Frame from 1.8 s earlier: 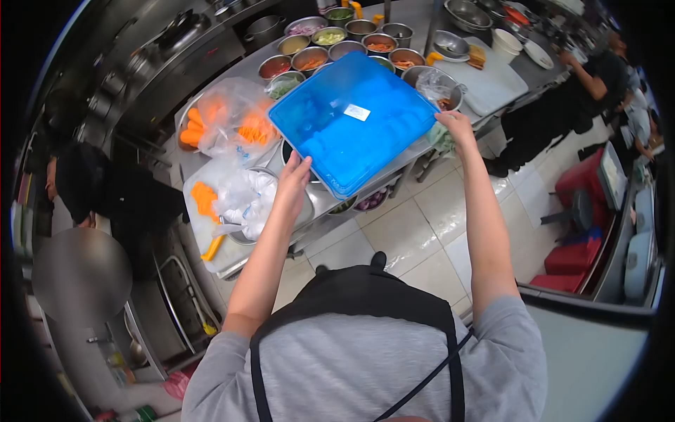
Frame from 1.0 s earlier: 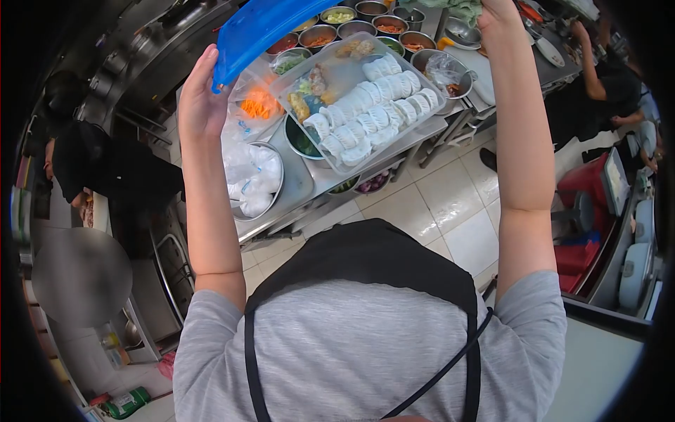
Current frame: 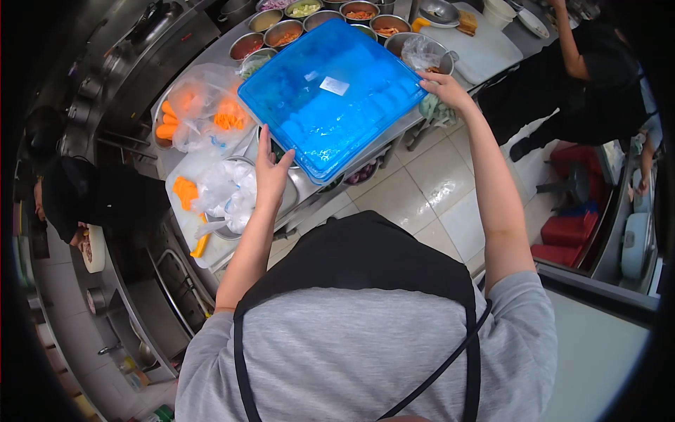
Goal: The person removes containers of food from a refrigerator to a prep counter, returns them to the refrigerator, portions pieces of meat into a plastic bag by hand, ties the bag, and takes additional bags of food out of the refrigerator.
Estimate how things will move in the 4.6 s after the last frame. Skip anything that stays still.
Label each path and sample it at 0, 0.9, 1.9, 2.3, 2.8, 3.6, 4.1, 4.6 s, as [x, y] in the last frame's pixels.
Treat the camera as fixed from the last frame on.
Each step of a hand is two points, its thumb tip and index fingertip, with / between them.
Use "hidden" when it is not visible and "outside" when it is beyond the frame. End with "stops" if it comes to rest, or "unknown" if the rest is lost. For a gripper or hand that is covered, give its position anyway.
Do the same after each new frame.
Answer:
blue plastic lid: [331, 97] [330, 98] [440, 337] outside hidden hidden hidden hidden
clear plastic food container: [337, 114] [344, 101] outside outside hidden hidden hidden hidden
green cloth: [437, 109] [422, 114] [400, 401] outside hidden outside outside [285, 417]
left hand: [292, 150]/[264, 123] [291, 136]/[292, 129] [371, 287]/[410, 276] outside unknown
right hand: [420, 81]/[415, 72] [417, 78]/[408, 84] [435, 411]/[439, 393] outside unknown

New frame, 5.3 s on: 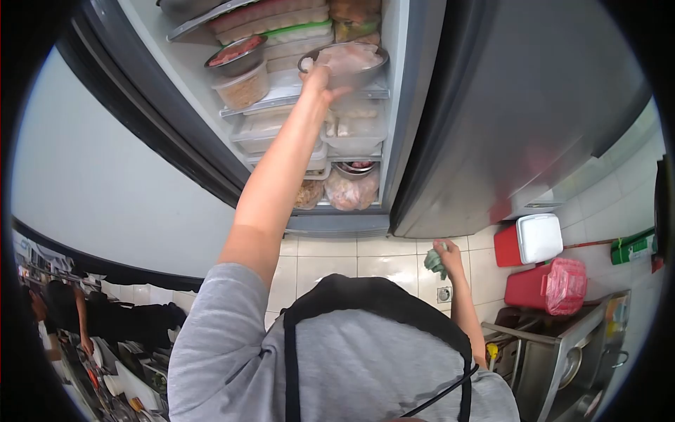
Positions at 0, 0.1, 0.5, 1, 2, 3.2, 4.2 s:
green cloth: [435, 262] [433, 254] [400, 172] [342, 32] [346, 35] [352, 56] [446, 136]
steel bowl of pale raw meat: [345, 64] [342, 65] [312, 70] [305, 70] stops
clear bag of orange-brown meat pieces: [355, 9] [355, 9] [355, 9] [355, 9] [345, 10] [341, 22] [404, 133]
left hand: [330, 65]/[327, 61] [327, 66]/[323, 61] [287, 73]/[289, 71] [284, 76]/[274, 73] [292, 74]/[297, 72] [287, 73]/[293, 71] [285, 75]/[288, 80]
right hand: [436, 240]/[436, 240] [431, 234]/[432, 232] [401, 160]/[396, 149] [324, 4]/outside [339, 22]/[348, 11] [343, 22]/[361, 21] [451, 61]/[449, 75]

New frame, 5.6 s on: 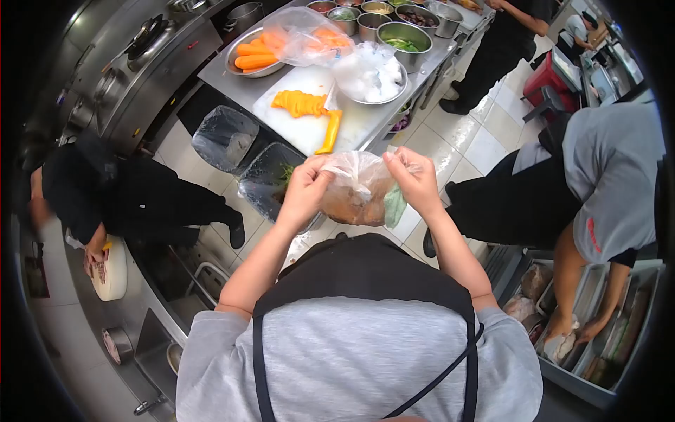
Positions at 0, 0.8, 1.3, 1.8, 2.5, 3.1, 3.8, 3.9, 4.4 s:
green cloth: [394, 205] [490, 152] [392, 79] [403, 88] [321, 78] stops
clear bag of orange-brown meat pieces: [355, 190] [465, 120] [385, 66] [366, 80] stops
steel bowl of white plastic bags: [371, 75] [372, 74] [294, 81] [253, 139] [338, 101] [521, 276] hidden hidden hidden
left hand: [336, 166]/[343, 167] [367, 93]/[365, 89] [278, 118]/[278, 112] [243, 184]/[237, 174] [298, 130]/[303, 121] [484, 242]/[498, 221] unknown
right hand: [390, 155]/[400, 173] [502, 84]/[504, 101] [411, 33]/[408, 44] [389, 45]/[391, 48] [391, 141]/[393, 108] [465, 315]/[487, 328] unknown

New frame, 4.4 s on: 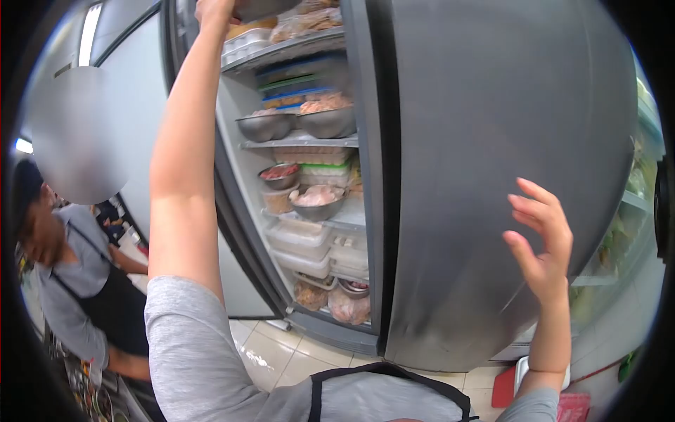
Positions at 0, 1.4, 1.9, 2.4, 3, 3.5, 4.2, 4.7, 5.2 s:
refrigerator door: [132, 95] [132, 95] [132, 95] [132, 95] [132, 95] [132, 95] [171, 244] [231, 286] [290, 289]

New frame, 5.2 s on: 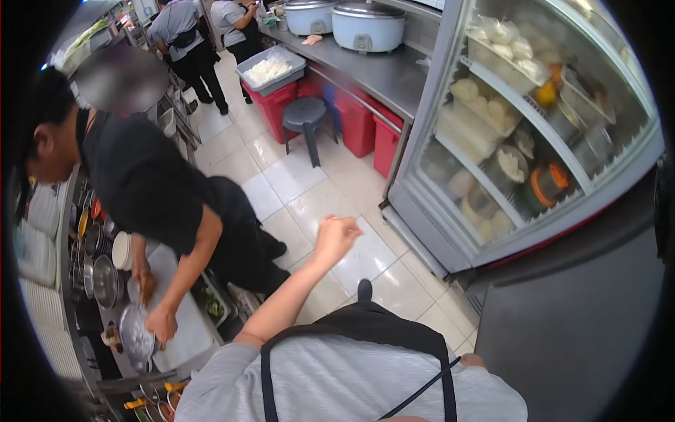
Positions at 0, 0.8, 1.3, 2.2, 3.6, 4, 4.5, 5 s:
small clear plastic bag: hidden hidden hidden outside outside outside outside [320, 4]
left hand: [352, 233]/[356, 229] [266, 81]/[267, 80] [291, 33]/[288, 38] outside outside outside outside outside
right hand: [454, 353]/[459, 350] [350, 128]/[354, 126] [340, 71]/[341, 73] [318, 43]/[324, 39] [318, 44]/[324, 44] [319, 43]/[325, 43] [319, 42]/[326, 38] [328, 29]/[331, 29]

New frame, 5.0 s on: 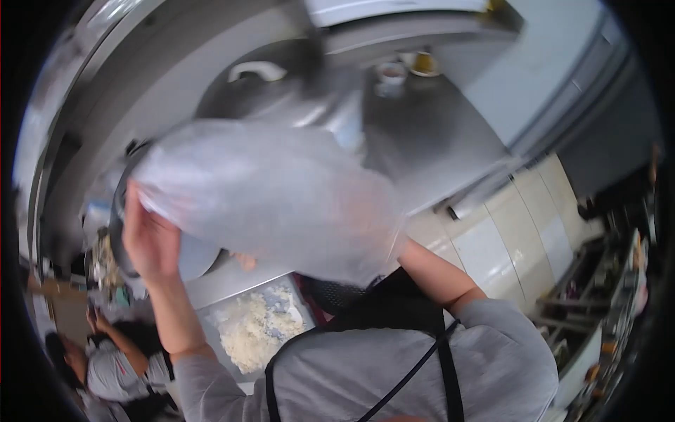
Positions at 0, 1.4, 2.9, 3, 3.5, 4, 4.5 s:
clear bag of orange-brown meat pieces: hidden [658, 239] [651, 248] [650, 249] [646, 255] stops
small clear plastic bag: [269, 195] [607, 226] [644, 218] [646, 218] [651, 232] [647, 239] [654, 239]
handful of orange-brown meat pieces: hidden hidden hidden hidden [644, 254] [645, 236] [652, 238]
left hand: [133, 196]/[145, 165] [607, 208]/[607, 211] [646, 208]/[647, 212] [648, 209]/[649, 212] [652, 224]/[653, 229] [647, 232]/[648, 236] [653, 235]/[654, 241]
right hand: [337, 209]/[324, 202] [612, 244]/[615, 243] [645, 261]/[644, 262] [644, 264]/[643, 266] [644, 252]/[644, 254] [652, 244]/[653, 242] [641, 257]/[642, 258]

